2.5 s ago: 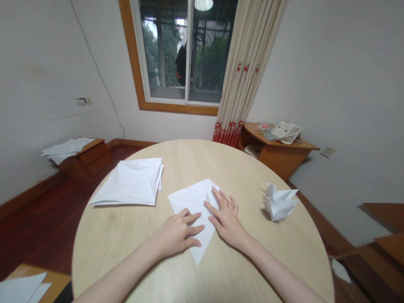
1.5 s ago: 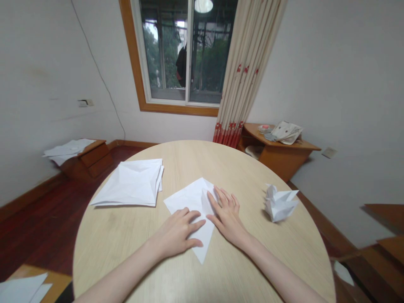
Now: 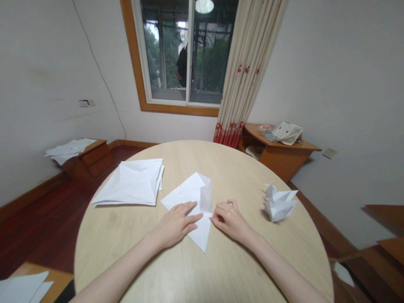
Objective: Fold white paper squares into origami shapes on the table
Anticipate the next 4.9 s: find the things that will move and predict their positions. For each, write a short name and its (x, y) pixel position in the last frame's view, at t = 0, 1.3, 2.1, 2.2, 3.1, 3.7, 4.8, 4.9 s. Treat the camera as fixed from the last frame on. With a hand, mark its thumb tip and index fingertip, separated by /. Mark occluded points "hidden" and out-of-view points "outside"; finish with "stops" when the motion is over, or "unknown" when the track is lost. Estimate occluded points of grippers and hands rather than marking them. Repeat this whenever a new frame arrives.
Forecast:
white origami paper square: (194, 206) (194, 205) (193, 205) (193, 206) (196, 205) (197, 204) (199, 199) (199, 199)
right hand: (212, 215)/(218, 222) (208, 245)/(216, 247) (205, 247)/(216, 246) (204, 242)/(217, 242) (215, 214)/(208, 210) (219, 205)/(220, 209) (215, 209)/(220, 217) (214, 211)/(218, 219)

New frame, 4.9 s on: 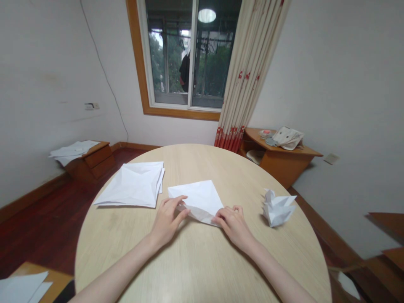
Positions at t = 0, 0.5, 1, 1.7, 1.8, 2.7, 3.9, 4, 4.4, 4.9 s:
left hand: (187, 208)/(187, 199) (183, 202)/(179, 192) (185, 206)/(188, 201) (196, 220)/(192, 194) (196, 220)/(194, 194) (192, 217)/(196, 197) unknown
right hand: (212, 215)/(216, 222) (207, 219)/(210, 227) (208, 220)/(210, 224) (207, 221)/(209, 226) (207, 222)/(209, 226) (208, 220)/(208, 226) (199, 223)/(203, 224) (199, 223)/(203, 224) (200, 225)/(205, 226) (204, 231)/(210, 230)

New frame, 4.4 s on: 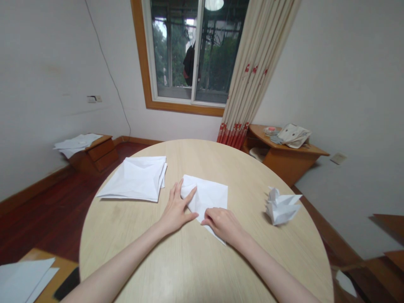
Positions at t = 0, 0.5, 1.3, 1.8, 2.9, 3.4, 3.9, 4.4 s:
right hand: (202, 220)/(207, 221) (206, 226)/(211, 226) (218, 239)/(225, 234) (221, 243)/(225, 233) (215, 212)/(210, 212) (213, 215)/(205, 208) (211, 216)/(206, 207) (209, 227)/(204, 214)

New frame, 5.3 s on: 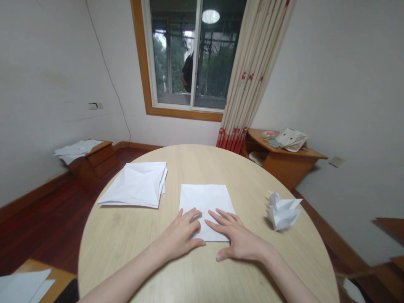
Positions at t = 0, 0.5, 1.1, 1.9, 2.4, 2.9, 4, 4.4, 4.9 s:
white origami paper square: (206, 210) (207, 209) (208, 209) (207, 207) (205, 207) (203, 208) (198, 214) stops
left hand: (203, 246)/(199, 235) (202, 237)/(201, 239) (198, 230)/(198, 235) (197, 226)/(194, 230) (197, 225)/(195, 228) (197, 229)/(198, 225) (203, 247)/(208, 226) unknown
right hand: (215, 263)/(205, 221) (228, 252)/(211, 231) (229, 234)/(224, 235) (225, 208)/(224, 196) (210, 219)/(213, 196) (210, 217)/(216, 194) (211, 214)/(220, 192) stops

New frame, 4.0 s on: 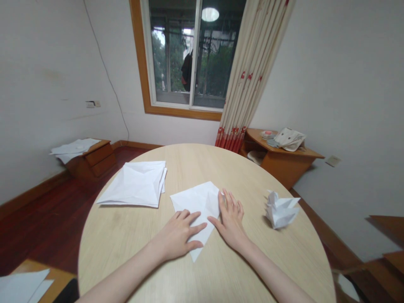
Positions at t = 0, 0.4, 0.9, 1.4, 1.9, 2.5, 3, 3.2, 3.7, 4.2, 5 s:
right hand: (211, 213)/(220, 192) (211, 213)/(219, 192) (213, 215)/(219, 193) (216, 215)/(217, 196) (215, 216)/(217, 219) (213, 225)/(218, 229) (211, 237)/(217, 239) (210, 242)/(217, 244) (210, 253)/(218, 252) (209, 261)/(220, 257) (208, 267)/(220, 261)

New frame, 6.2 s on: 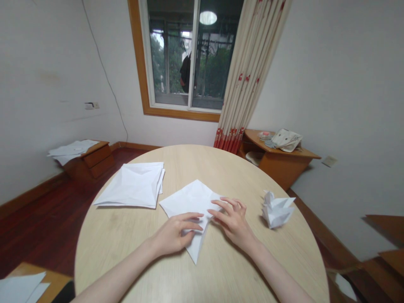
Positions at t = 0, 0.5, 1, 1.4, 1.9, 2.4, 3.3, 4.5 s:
white origami paper square: (194, 212) (196, 209) (196, 206) (195, 208) (193, 212) (193, 211) (188, 214) (184, 251)
left hand: (193, 233)/(204, 232) (205, 279)/(210, 226) (199, 229)/(198, 216) (194, 218)/(194, 214) (190, 213)/(192, 216) (185, 211)/(186, 210) (189, 217)/(205, 212) (205, 246)/(207, 254)
right hand: (215, 216)/(208, 212) (215, 216)/(214, 219) (216, 213)/(217, 219) (216, 212)/(218, 220) (216, 214)/(218, 222) (215, 213)/(218, 222) (213, 216)/(215, 223) (211, 227)/(212, 230)

